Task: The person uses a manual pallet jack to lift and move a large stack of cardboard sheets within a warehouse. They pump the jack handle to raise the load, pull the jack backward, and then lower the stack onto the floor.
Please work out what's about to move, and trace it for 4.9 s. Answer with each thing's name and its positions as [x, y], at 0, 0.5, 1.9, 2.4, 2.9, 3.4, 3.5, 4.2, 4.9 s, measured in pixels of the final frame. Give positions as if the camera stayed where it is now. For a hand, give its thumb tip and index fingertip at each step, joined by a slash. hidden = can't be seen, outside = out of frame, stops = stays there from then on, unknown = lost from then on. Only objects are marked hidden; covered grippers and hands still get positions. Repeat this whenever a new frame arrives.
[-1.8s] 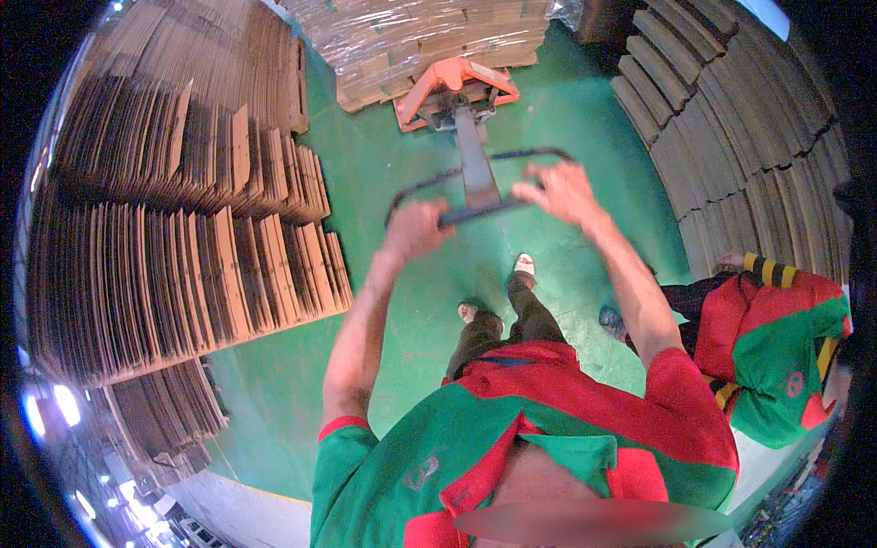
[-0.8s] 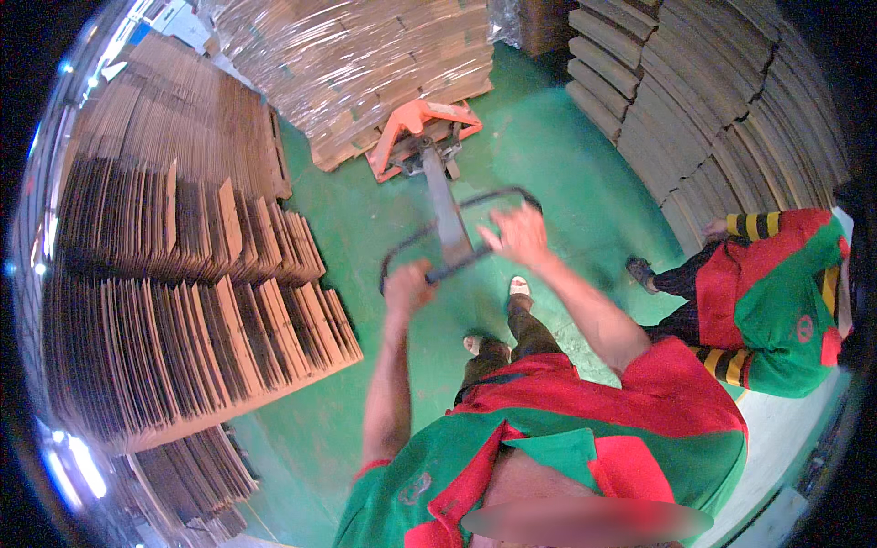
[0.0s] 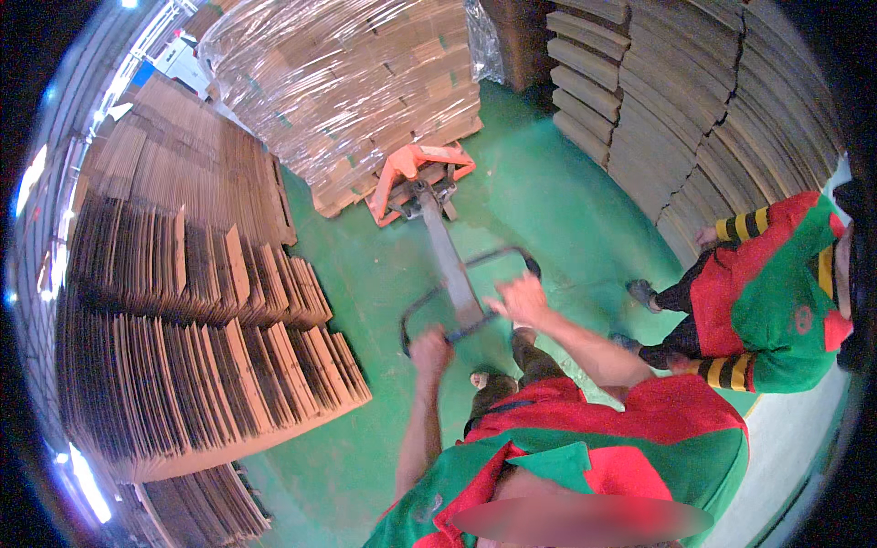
orange manual pallet jack: [422, 189] [422, 192] [417, 183] [424, 187] [421, 191] [421, 190] [422, 192] [435, 202] [440, 217]
plastic-wrapped pallet of cardboard: [356, 89] [364, 94] [353, 71] [357, 74] [355, 108] [362, 126] [361, 127] [374, 126] [381, 137]
left hand: [442, 338]/[438, 335] [403, 278]/[393, 272] [421, 290]/[413, 290] [410, 284]/[400, 279] [456, 344]/[446, 338] [465, 358]/[461, 353] [462, 353]/[455, 348] [464, 353]/[457, 349] [471, 338]/[459, 332]
right hand: [484, 301]/[501, 288] [439, 233]/[463, 218] [465, 246]/[481, 223] [453, 239]/[473, 220] [495, 310]/[513, 296] [501, 328]/[520, 314] [499, 321]/[522, 306] [504, 337]/[522, 317] [510, 320]/[528, 293]

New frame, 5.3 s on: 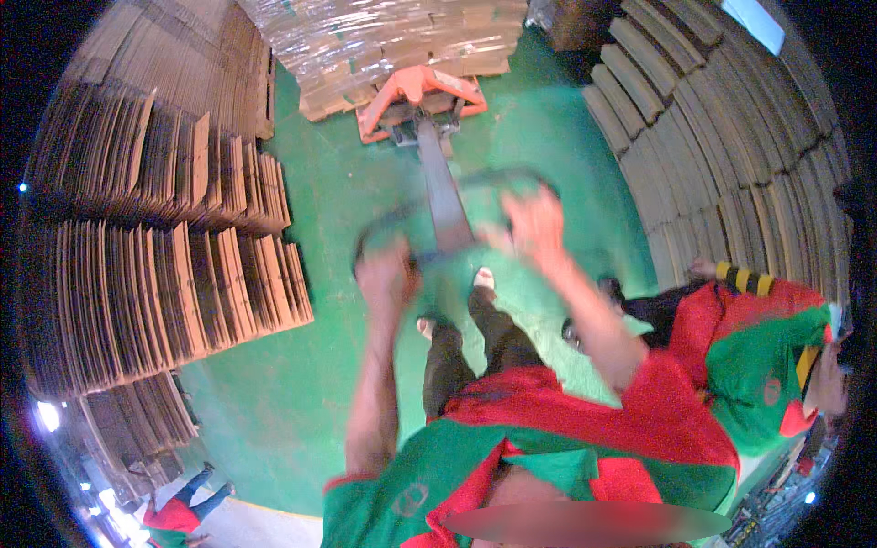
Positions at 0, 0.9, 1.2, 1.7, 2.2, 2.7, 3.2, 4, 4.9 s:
orange manual pallet jack: [422, 116] [417, 117] [402, 130] [402, 146] [393, 190] [399, 232] [417, 307] [446, 462] [477, 497]
plastic-wrapped pallet of cardboard: [395, 38] [379, 26] outside [357, 12] [352, 73] [352, 117] [372, 237] [428, 461] [466, 511]
left hand: [406, 258]/[404, 253] [433, 343]/[426, 332] [381, 237]/[370, 225] [424, 315]/[418, 308] [425, 304]/[419, 291] [426, 328]/[420, 316] [436, 379]/[432, 368] [449, 473]/[443, 468] [479, 516]/[479, 513]
right hand: [476, 230]/[504, 203] [468, 315]/[493, 307] [430, 192]/[464, 179] [460, 303]/[488, 291] [461, 296]/[488, 276] [462, 328]/[491, 307] [473, 383]/[506, 359] [505, 493]/[533, 462] [511, 524]/[533, 508]

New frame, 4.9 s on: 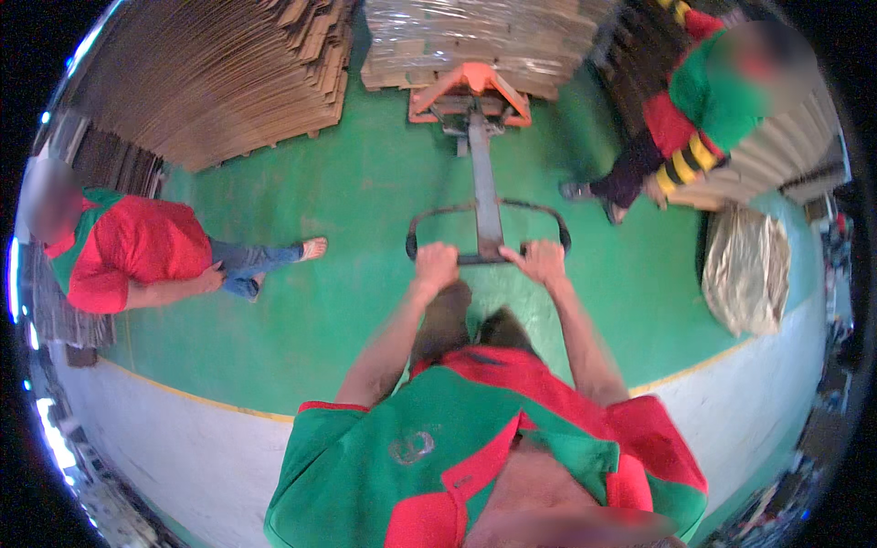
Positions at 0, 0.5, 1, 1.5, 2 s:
orange manual pallet jack: [474, 110] [500, 139] [534, 211] [556, 366] [547, 356]
plastic-wrapped pallet of cardboard: [477, 36] [514, 57] [563, 112] [602, 297] [572, 299]
left hand: [448, 260]/[448, 257] [462, 270]/[458, 259] [481, 344]/[478, 333] [503, 433]/[501, 420] [490, 473]/[488, 467]
right hand: [497, 250]/[526, 253] [510, 265]/[538, 260] [536, 346]/[562, 333] [568, 442]/[588, 411] [533, 482]/[553, 466]

